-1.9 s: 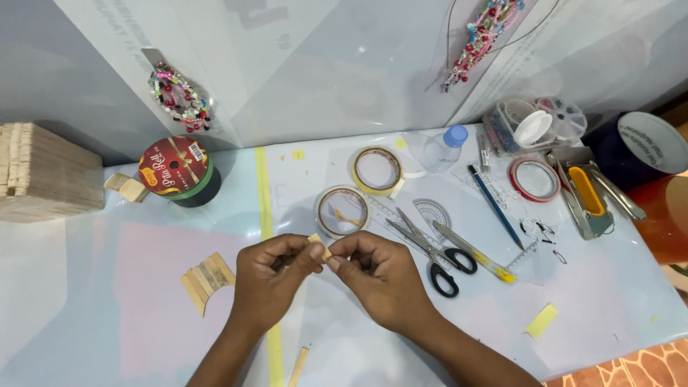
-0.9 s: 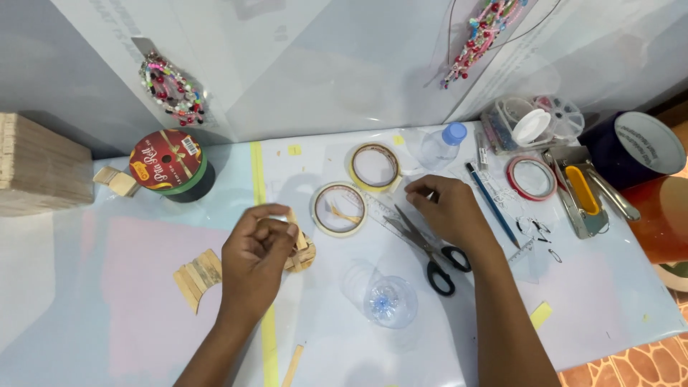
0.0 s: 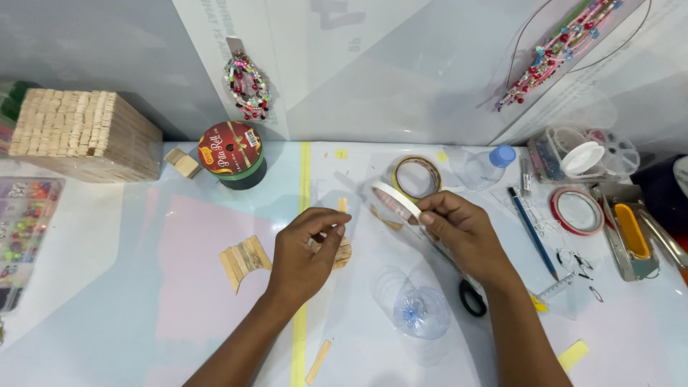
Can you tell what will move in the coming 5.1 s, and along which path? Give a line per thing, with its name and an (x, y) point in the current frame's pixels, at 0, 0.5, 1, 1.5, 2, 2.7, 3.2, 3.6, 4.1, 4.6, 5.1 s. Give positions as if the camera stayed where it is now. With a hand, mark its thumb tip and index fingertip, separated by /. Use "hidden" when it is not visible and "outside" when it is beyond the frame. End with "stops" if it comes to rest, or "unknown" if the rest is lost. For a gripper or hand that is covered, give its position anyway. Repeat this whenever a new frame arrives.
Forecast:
short wooden craft stick: (342, 210) (355, 217) (372, 225) (348, 211) (348, 219) (346, 179) (344, 157) (347, 194) (349, 214) (354, 228) (353, 226)
white tape roll: (396, 204) (381, 230) (389, 217) (386, 216) (389, 212) (490, 175) (458, 189) (422, 217) (389, 232) (382, 249) (379, 247)
clear cut plastic bottle bottom: (421, 312) (421, 312) (421, 312) (421, 312) (421, 312) (403, 287) (362, 191) stops
left hand: (338, 229)/(349, 220) (359, 241)/(361, 224) (380, 253)/(377, 232) (357, 236)/(356, 216) (351, 234)/(354, 228) (381, 278)/(376, 280) (357, 175)/(337, 173) (347, 213)/(351, 203) (352, 240)/(357, 222) (357, 246)/(357, 243) (356, 246)/(360, 235)
right hand: (424, 216)/(415, 209) (418, 215)/(413, 210) (382, 245)/(384, 238) (372, 248)/(372, 241) (373, 245)/(374, 236) (468, 200)/(475, 192) (438, 208)/(443, 199) (409, 236)/(410, 223) (374, 250)/(378, 250) (371, 253)/(371, 232) (376, 247)/(372, 245)

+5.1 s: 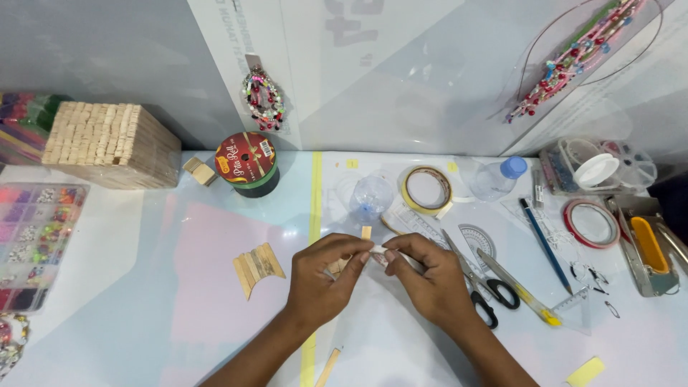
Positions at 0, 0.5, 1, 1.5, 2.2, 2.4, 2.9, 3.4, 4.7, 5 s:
short wooden craft stick: (365, 234) (360, 238) (371, 241) (372, 247) (373, 247) (374, 248) (374, 248) (377, 249) (373, 242) (374, 244)
white tape roll: (391, 256) (403, 259) (404, 265) (401, 262) (401, 262) (401, 262) (402, 263) (404, 263) (413, 260) (413, 260)
left hand: (368, 254)/(372, 244) (351, 235)/(351, 223) (361, 244)/(363, 227) (364, 253)/(368, 228) (365, 253)/(371, 237) (365, 253)/(372, 236) (367, 253)/(373, 237) (370, 255)/(375, 239) (355, 244)/(354, 226) (357, 245)/(355, 227)

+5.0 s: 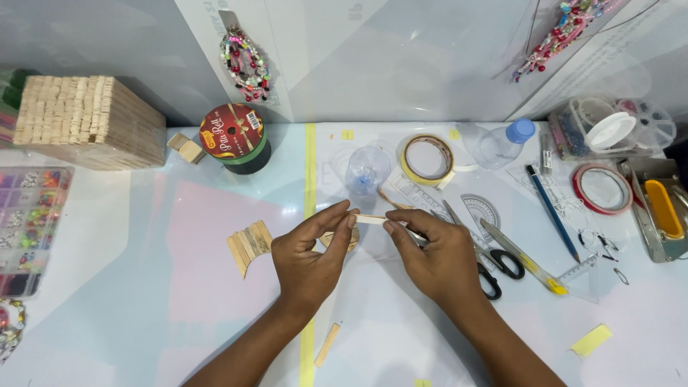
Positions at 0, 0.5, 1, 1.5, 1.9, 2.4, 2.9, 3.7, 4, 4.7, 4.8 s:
short wooden craft stick: (369, 218) (369, 219) (368, 219) (361, 226) (357, 233) (369, 233) (377, 249) (321, 225) (322, 221) (342, 215) (345, 214)
white tape roll: (411, 233) (411, 234) (410, 234) (410, 236) (406, 239) (406, 241) (412, 238) (424, 239) (473, 201) (436, 154) (434, 152)
left hand: (351, 221)/(348, 201) (351, 221)/(346, 201) (351, 220)/(346, 200) (371, 232)/(359, 205) (371, 233)/(373, 226) (373, 233)/(375, 233) (379, 251)/(381, 249) (346, 221)/(345, 218) (346, 218)/(347, 213) (351, 214)/(358, 209) (346, 212)/(358, 210)
right hand: (393, 222)/(384, 219) (394, 224)/(385, 218) (393, 226)/(383, 218) (388, 229)/(378, 225) (386, 233)/(373, 225) (387, 234)/(377, 233) (392, 232)/(385, 241) (404, 231)/(394, 211) (464, 192)/(453, 177) (437, 178)/(421, 163) (425, 179)/(411, 164)

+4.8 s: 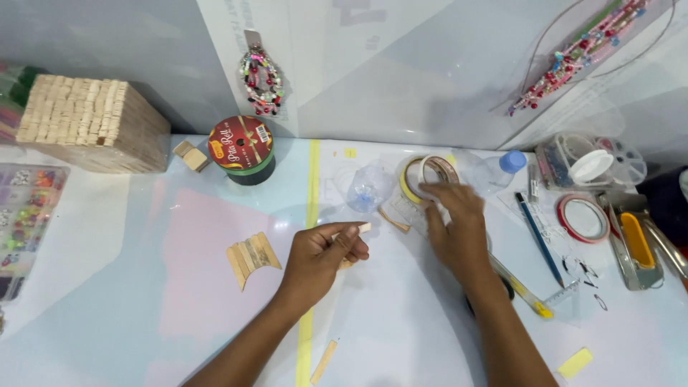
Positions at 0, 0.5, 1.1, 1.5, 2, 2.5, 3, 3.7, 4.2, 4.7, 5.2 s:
short wooden craft stick: (353, 231) (369, 245) (370, 231) (368, 242) (369, 245) (369, 246) (374, 243) (376, 244) (363, 232) (352, 220) (348, 219)
yellow utility knife: (518, 286) (518, 286) (518, 286) (518, 286) (518, 286) (518, 286) (518, 286) (518, 286) (518, 286) (529, 281) (536, 278)
left hand: (354, 229)/(364, 229) (369, 243)/(373, 245) (344, 220)/(358, 230) (362, 235)/(364, 232) (365, 238)/(366, 248) (366, 240)/(367, 258) (373, 251)/(382, 235) (371, 248)/(387, 242) (359, 241)/(363, 228) (348, 230)/(353, 218) (348, 224)/(353, 226)
right hand: (429, 202)/(417, 188) (389, 241)/(383, 245) (393, 235)/(385, 243) (382, 241)/(369, 248) (374, 252)/(372, 259) (372, 251)/(380, 265) (382, 250)/(370, 259) (389, 239)/(383, 234) (453, 239)/(454, 230) (479, 227)/(488, 223) (512, 284)/(506, 267)

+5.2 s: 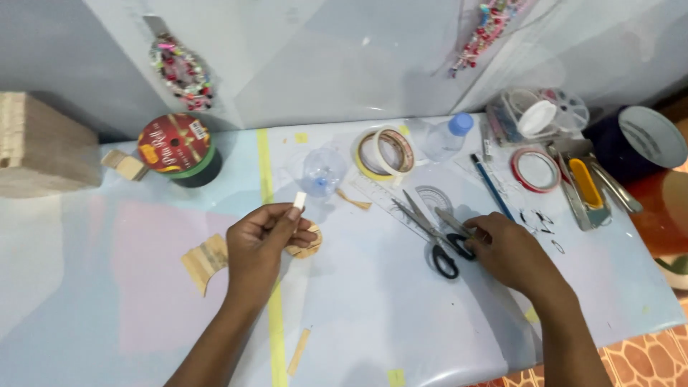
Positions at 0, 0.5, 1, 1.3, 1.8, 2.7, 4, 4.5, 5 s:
short wooden craft stick: (297, 206) (305, 215) (308, 218) (313, 220) stops
yellow utility knife: (473, 236) (438, 196) (337, 221) (337, 228) (335, 231) stops
left hand: (297, 212)/(303, 213) (305, 217)/(310, 223) (306, 221)/(312, 221) (311, 224)/(317, 221) stops
right hand: (471, 244)/(465, 228) (445, 202)/(441, 180) (346, 231)/(331, 204) (340, 238)/(328, 210) (337, 240)/(324, 213) (337, 240)/(324, 214) (336, 240)/(325, 211) stops

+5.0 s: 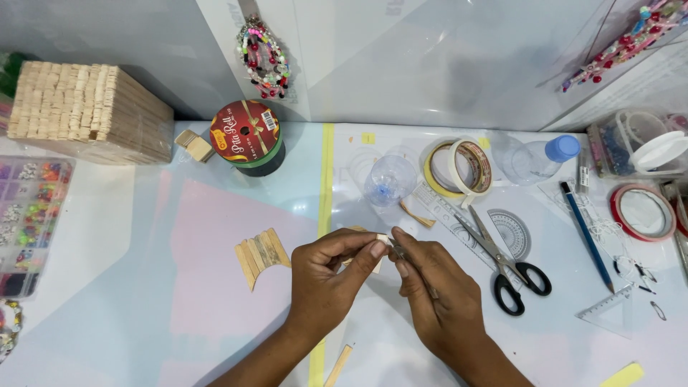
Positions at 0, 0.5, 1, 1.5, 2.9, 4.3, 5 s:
short wooden craft stick: (383, 244) (383, 244) (380, 241) (380, 239) (387, 244) (391, 252) (347, 226)
yellow utility knife: (416, 270) (416, 272) (413, 275) (412, 276) (419, 267) (419, 269) (416, 324)
left hand: (381, 248)/(384, 241) (382, 249)/(386, 242) (381, 247)/(387, 243) (381, 246)/(387, 239) (386, 252)/(391, 238) (387, 252)/(392, 234) (336, 210)/(345, 194)
right hand: (402, 269)/(399, 232) (400, 268)/(397, 232) (398, 266)/(394, 238) (396, 260)/(392, 240) (397, 256)/(399, 240) (401, 262)/(408, 260) (393, 338)/(396, 339)

